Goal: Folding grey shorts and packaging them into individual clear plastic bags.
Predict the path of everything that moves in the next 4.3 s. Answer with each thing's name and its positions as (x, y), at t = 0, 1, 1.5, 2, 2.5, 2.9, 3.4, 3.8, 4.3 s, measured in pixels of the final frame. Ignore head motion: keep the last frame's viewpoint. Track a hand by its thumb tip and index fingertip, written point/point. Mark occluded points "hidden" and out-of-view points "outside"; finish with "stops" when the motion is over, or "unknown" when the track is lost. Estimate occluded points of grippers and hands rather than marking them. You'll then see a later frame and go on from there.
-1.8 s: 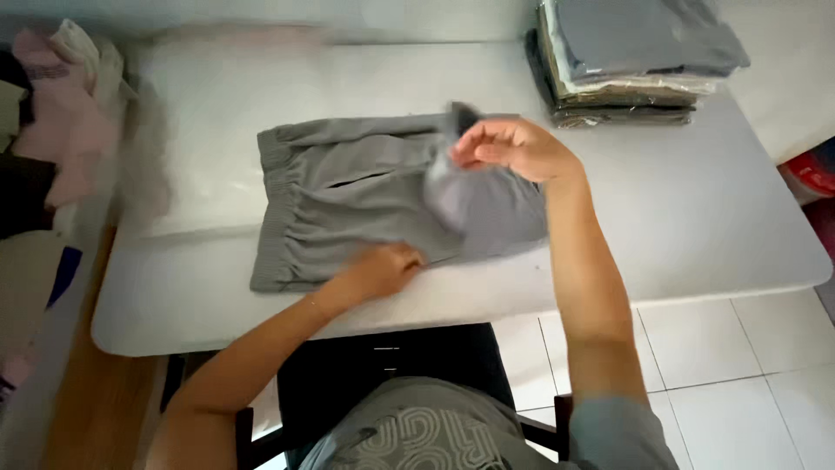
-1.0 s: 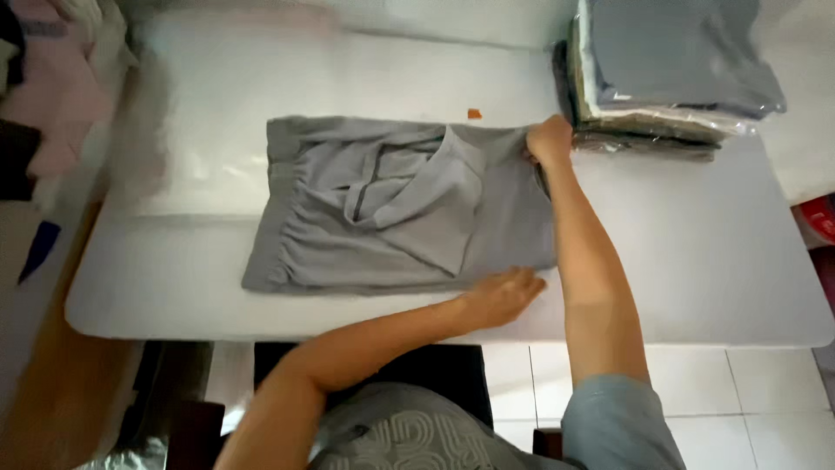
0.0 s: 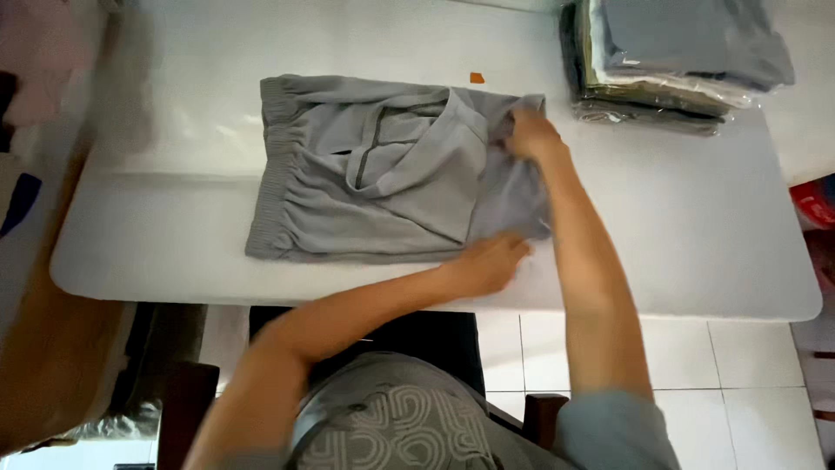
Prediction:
grey shorts: (402, 170) (405, 171) (413, 170) (412, 176) (420, 172) (413, 172) (420, 175) (418, 171) (415, 169)
left hand: (514, 269)/(524, 254) (375, 276)/(397, 267) (321, 174)/(316, 172) (304, 135)/(300, 149) (288, 97)/(268, 96) (279, 90)/(271, 70) (292, 112)/(266, 100) (288, 110)/(257, 96) (291, 134)/(260, 97)
right hand: (497, 144)/(508, 119) (559, 183)/(578, 172) (391, 184)/(383, 180) (537, 185)/(539, 186) (551, 66)/(570, 87) (541, 106)/(554, 99) (560, 123)/(569, 113) (539, 162)/(565, 151) (553, 228)/(576, 204)

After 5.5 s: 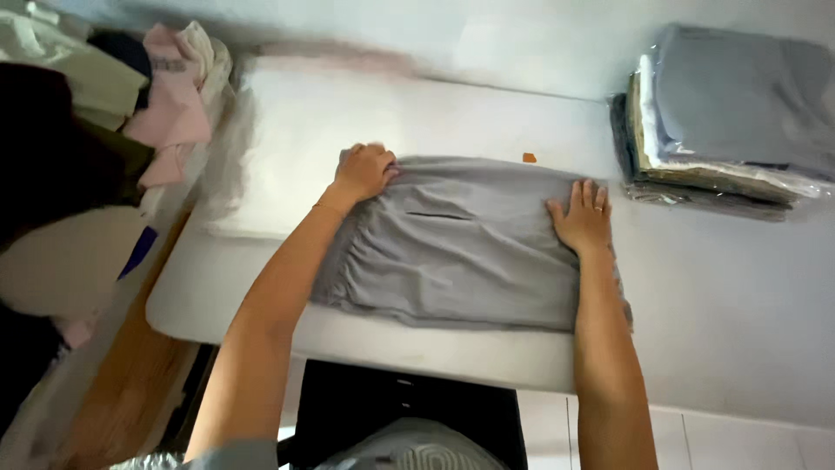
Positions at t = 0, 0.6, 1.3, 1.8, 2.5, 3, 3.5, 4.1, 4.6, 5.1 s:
left hand: (397, 171)/(392, 163) (397, 168)/(378, 160) (443, 244)/(448, 219) (408, 320)/(405, 307) (395, 339)/(390, 332) (342, 215)/(322, 212) (355, 216)/(338, 216) (351, 224)/(324, 211) (343, 225)/(331, 214) (459, 294)/(461, 249)
right hand: (548, 202)/(577, 185) (552, 202)/(578, 185) (538, 214)/(555, 194) (501, 272)/(507, 264) (506, 354)/(501, 335) (597, 271)/(608, 274) (581, 271)/(606, 277) (575, 250)/(604, 234) (540, 275)/(561, 247) (519, 243)/(533, 219)

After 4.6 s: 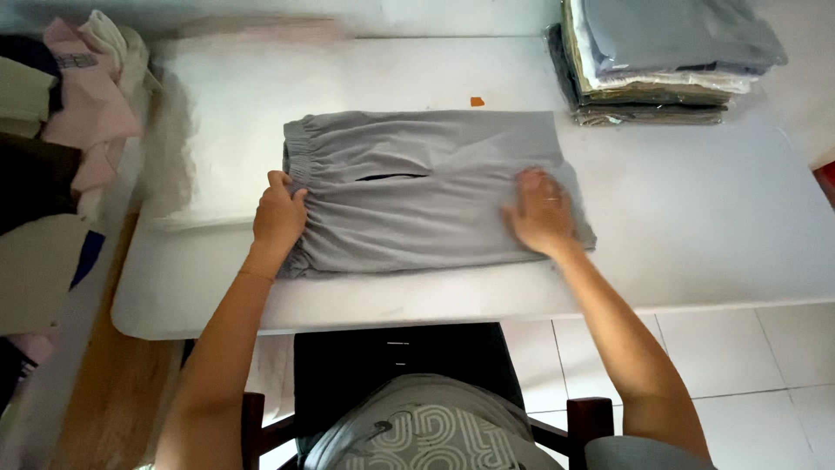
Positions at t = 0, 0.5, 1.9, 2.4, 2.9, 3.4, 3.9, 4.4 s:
left hand: (300, 191)/(285, 182) (428, 238)/(422, 194) (471, 219)/(469, 171) (384, 143)/(371, 135) (361, 148)/(340, 127) (361, 149)/(341, 126) (433, 249)/(435, 201) (318, 260)/(317, 264)
right hand: (502, 205)/(519, 174) (478, 178)/(488, 153) (456, 108)/(458, 109) (458, 154)/(458, 143) (494, 146)/(501, 134) (543, 211)/(568, 181) (431, 221)/(445, 182) (513, 209)/(536, 177)

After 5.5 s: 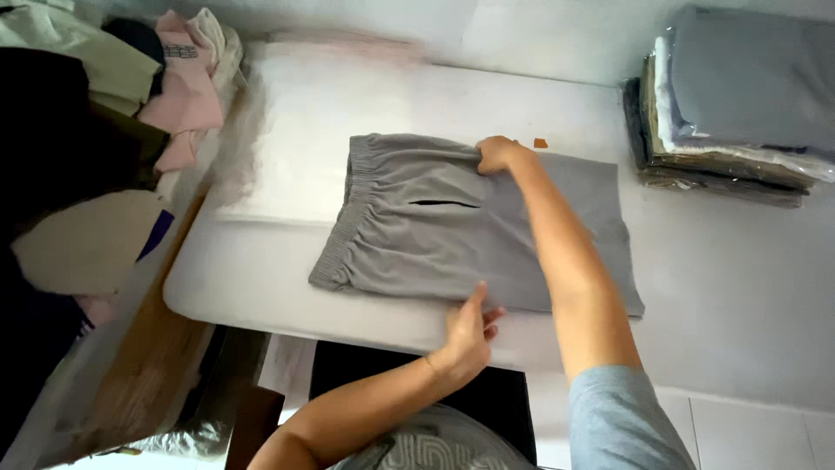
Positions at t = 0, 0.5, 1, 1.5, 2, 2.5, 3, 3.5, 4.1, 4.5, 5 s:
grey shorts: (480, 225) (478, 223) (473, 231) (502, 109) (467, 210) (468, 215) (465, 223) stops
left hand: (484, 282)/(478, 299) (477, 303)/(473, 315) (352, 218)/(330, 255) (346, 58)/(333, 85) (383, 217)/(375, 231) (382, 213)/(370, 214) (380, 236)/(360, 218) (430, 230)/(436, 223) (473, 279)/(475, 267) (477, 292)/(476, 269) (478, 292)/(480, 275)
right hand: (482, 171)/(477, 159) (488, 142)/(482, 127) (622, 126)/(630, 128) (673, 134)/(679, 131) (549, 238)/(567, 243) (553, 234)/(576, 229) (544, 255)/(568, 237) (519, 213)/(526, 193) (474, 255)/(490, 258) (480, 241)/(493, 248) (485, 241)/(481, 240)

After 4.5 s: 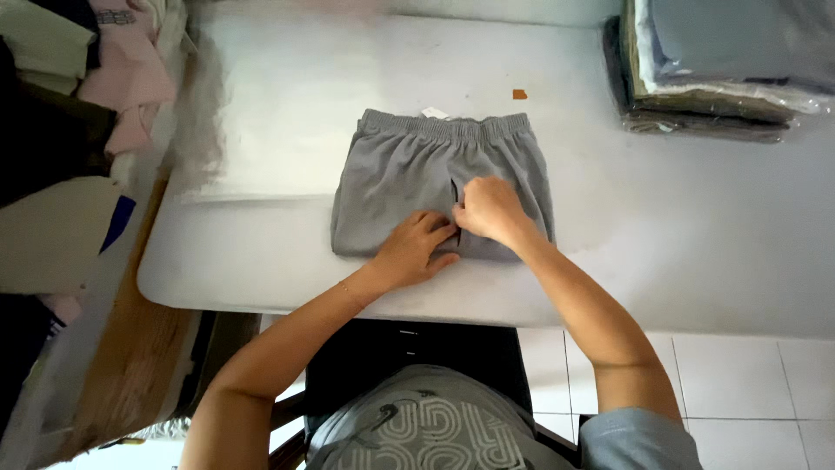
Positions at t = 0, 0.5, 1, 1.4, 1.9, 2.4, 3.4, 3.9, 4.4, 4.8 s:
grey shorts: (444, 187) (439, 186) (437, 189) (440, 186) (436, 193) (436, 193) (441, 191) (443, 194) (450, 197) (478, 219)
left hand: (457, 255)/(456, 232) (458, 255)/(460, 237) (460, 261)/(465, 243) (478, 234)/(480, 208) (455, 218)/(449, 190) (354, 247)/(331, 244) (423, 181)/(410, 142) (369, 196)/(332, 176) (370, 230)/(344, 217) (440, 327)/(438, 332)
right hand: (457, 203)/(472, 209) (463, 202)/(459, 201) (446, 141)/(454, 129) (460, 148)/(470, 121) (484, 154)/(500, 133) (486, 167)/(501, 147) (469, 156)/(488, 134) (522, 179)/(554, 173) (512, 216)/(537, 190) (571, 152)/(576, 135)

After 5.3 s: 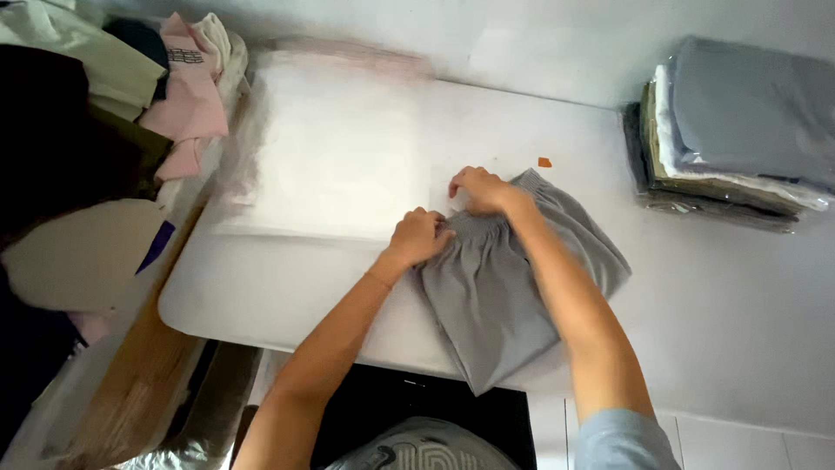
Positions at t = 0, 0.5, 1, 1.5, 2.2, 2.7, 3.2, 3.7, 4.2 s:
left hand: (451, 233)/(441, 222) (452, 244)/(457, 215) (454, 247)/(464, 214) (454, 247)/(463, 214) (453, 246)/(469, 214) (450, 244)/(463, 201) (452, 245)/(474, 223) (454, 237)/(477, 230) (463, 238)/(480, 237)
right hand: (472, 203)/(452, 198) (471, 196)/(463, 188) (479, 203)/(484, 197) (496, 195)/(484, 183) (503, 205)/(496, 204) (506, 206)/(498, 208) (503, 224)/(494, 228) (479, 215)/(496, 206) (488, 209)/(479, 210)

